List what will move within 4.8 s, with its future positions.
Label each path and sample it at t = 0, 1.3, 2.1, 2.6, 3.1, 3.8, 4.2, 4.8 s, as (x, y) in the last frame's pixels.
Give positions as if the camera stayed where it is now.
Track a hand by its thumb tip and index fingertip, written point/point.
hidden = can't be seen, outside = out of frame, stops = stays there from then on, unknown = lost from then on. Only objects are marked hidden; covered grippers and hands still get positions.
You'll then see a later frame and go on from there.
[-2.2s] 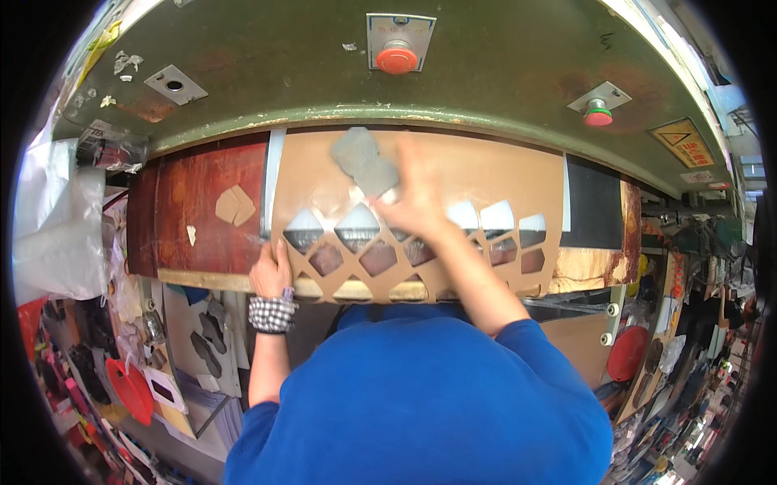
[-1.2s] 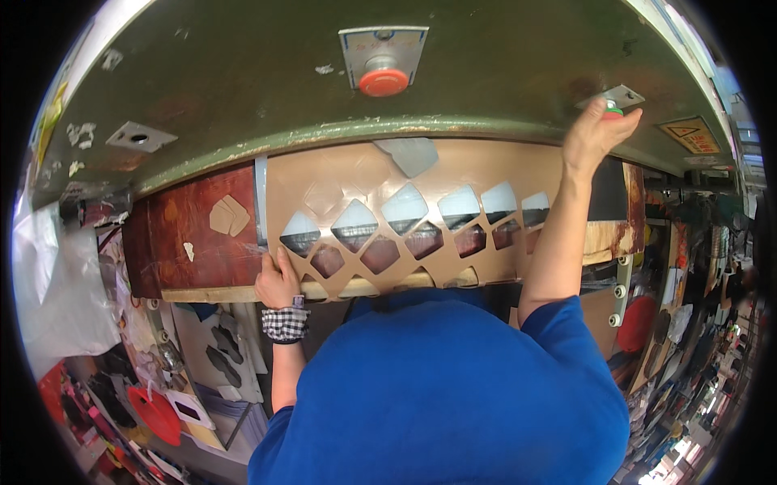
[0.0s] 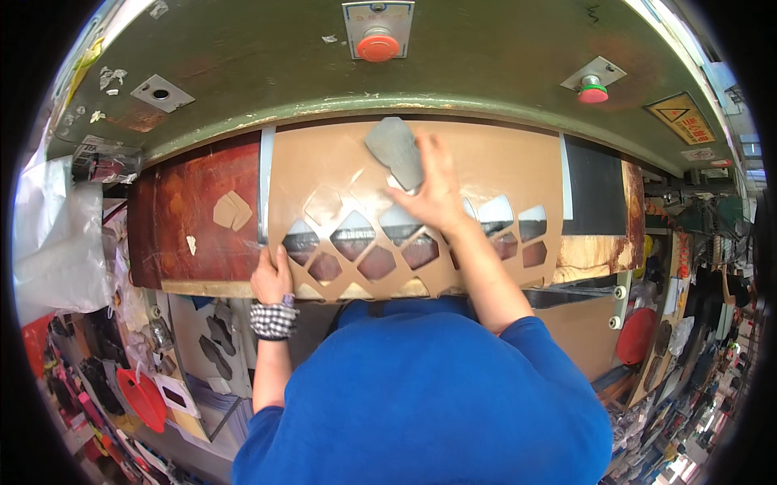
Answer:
grey cutting die: (396, 153) hidden (442, 152) (498, 177) (485, 145) (485, 145) (485, 145) (524, 186)
tan leather sheet with cut-outs: (407, 209) (394, 161) (410, 201) (411, 217) (403, 184) (409, 170) (411, 194) (422, 212)
red wooden sliding press table: (194, 218) (195, 184) (195, 217) (199, 226) (194, 202) (201, 180) (188, 211) (192, 231)
left hand: (278, 247)/(274, 249) (267, 176)/(261, 189) (263, 236)/(266, 237) (278, 274)/(270, 272) (269, 224)/(267, 227) (256, 184)/(258, 190) (264, 236)/(265, 241) (272, 272)/(266, 269)
right hand: (407, 180)/(438, 131) (542, 93)/(605, 107) (488, 182)/(518, 159) (484, 195)/(523, 166) (555, 88)/(615, 101) (547, 184)/(547, 184) (499, 179)/(541, 160) (511, 200)/(566, 184)

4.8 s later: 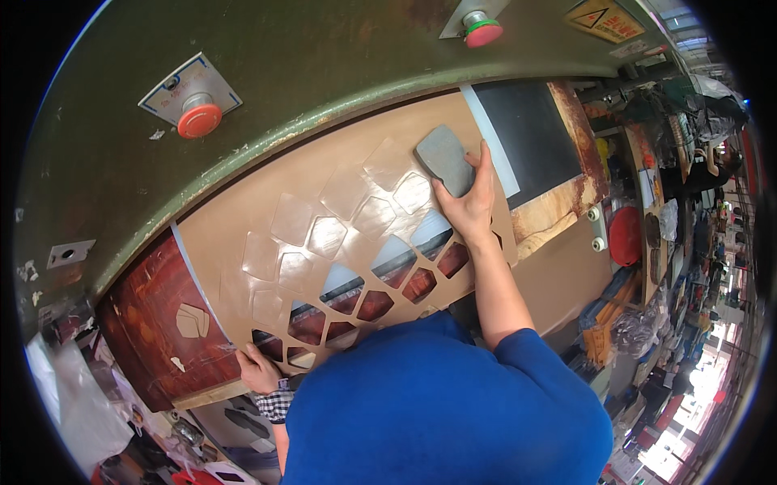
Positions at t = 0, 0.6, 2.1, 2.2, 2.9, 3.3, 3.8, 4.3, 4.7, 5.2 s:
grey cutting die: (446, 160) hidden (494, 185) (526, 175) (545, 201) stops
bunch of tan leather cut pieces: hidden hidden hidden hidden hidden hidden (448, 233) (371, 185) (406, 220) (409, 233)
left hand: (246, 343)/(241, 341) (200, 269)/(200, 278) (311, 309)/(298, 293) (310, 309)/(290, 290) (393, 270)/(381, 247) (437, 252)/(424, 223) (489, 245)/(484, 211) (371, 179)/(352, 174) (405, 232)/(403, 198) (408, 246)/(412, 210)
right hand: (439, 178)/(491, 138) (427, 34)/(510, 26) (499, 195)/(512, 171) (526, 187)/(542, 171) (502, 235)/(514, 209) (501, 239)/(503, 205) (520, 230)/(506, 181) (493, 213)/(506, 186) (445, 235)/(446, 190) (455, 235)/(456, 214)

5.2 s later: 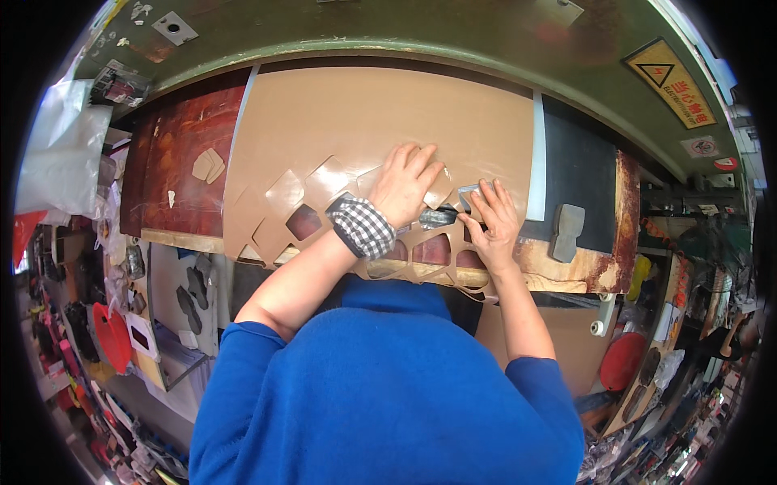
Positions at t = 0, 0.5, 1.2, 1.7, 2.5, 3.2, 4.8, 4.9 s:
bunch of tan leather cut pieces: (427, 179) (435, 194) (335, 184) (213, 156) stops
bunch of tan leather cut pieces: hidden (527, 193) (391, 190) (421, 145) (299, 223) (293, 223) hidden hidden
tan leather cut piece: hidden hidden hidden (273, 209) (223, 203) (226, 205) (227, 120) (227, 120)
left hand: (421, 196)/(440, 162) (427, 192)/(432, 166) (330, 192)/(338, 155) (221, 163)/(189, 139) (231, 215)/(228, 202) (223, 206)/(219, 201) (236, 185)/(225, 177) (235, 180)/(224, 172)
right hand: (467, 212)/(478, 192) (543, 189)/(527, 183) (393, 193)/(384, 170) (403, 142)/(411, 134) (295, 202)/(289, 207) (304, 195)/(279, 206) (527, 222)/(534, 221) (534, 219)/(537, 218)

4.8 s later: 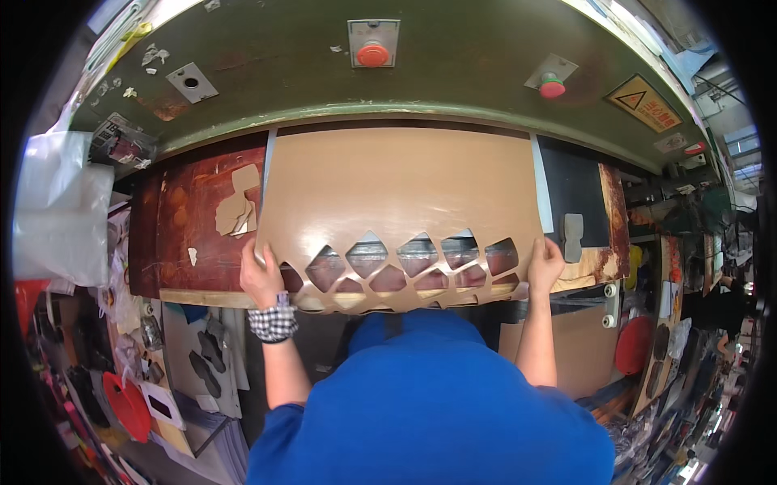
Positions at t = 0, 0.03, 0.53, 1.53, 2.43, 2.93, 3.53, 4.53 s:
grey cutting die: (573, 238) (573, 238) (506, 215) (320, 172) (322, 153) (323, 143) (362, 178) hidden
tan leather sheet with cut-outs: (401, 209) (404, 209) (407, 212) (413, 202) (406, 169) (399, 172) (392, 188) hidden
red wooden sliding press table: (194, 224) (194, 224) (194, 224) (194, 224) (211, 165) (200, 198) (201, 223) (213, 176)
left hand: (269, 244)/(255, 236) (267, 238)/(254, 231) (309, 188)/(289, 171) (303, 205)/(290, 185) (286, 168)/(283, 180) (285, 214)/(284, 219) (298, 272)/(293, 275) (290, 172)/(284, 183)
right hand: (536, 238)/(541, 236) (542, 234)/(543, 233) (562, 231)/(585, 216) (315, 199)/(332, 153) (531, 146)/(560, 150) (497, 141)/(508, 129) (357, 201)/(371, 151) (521, 92)/(574, 97)

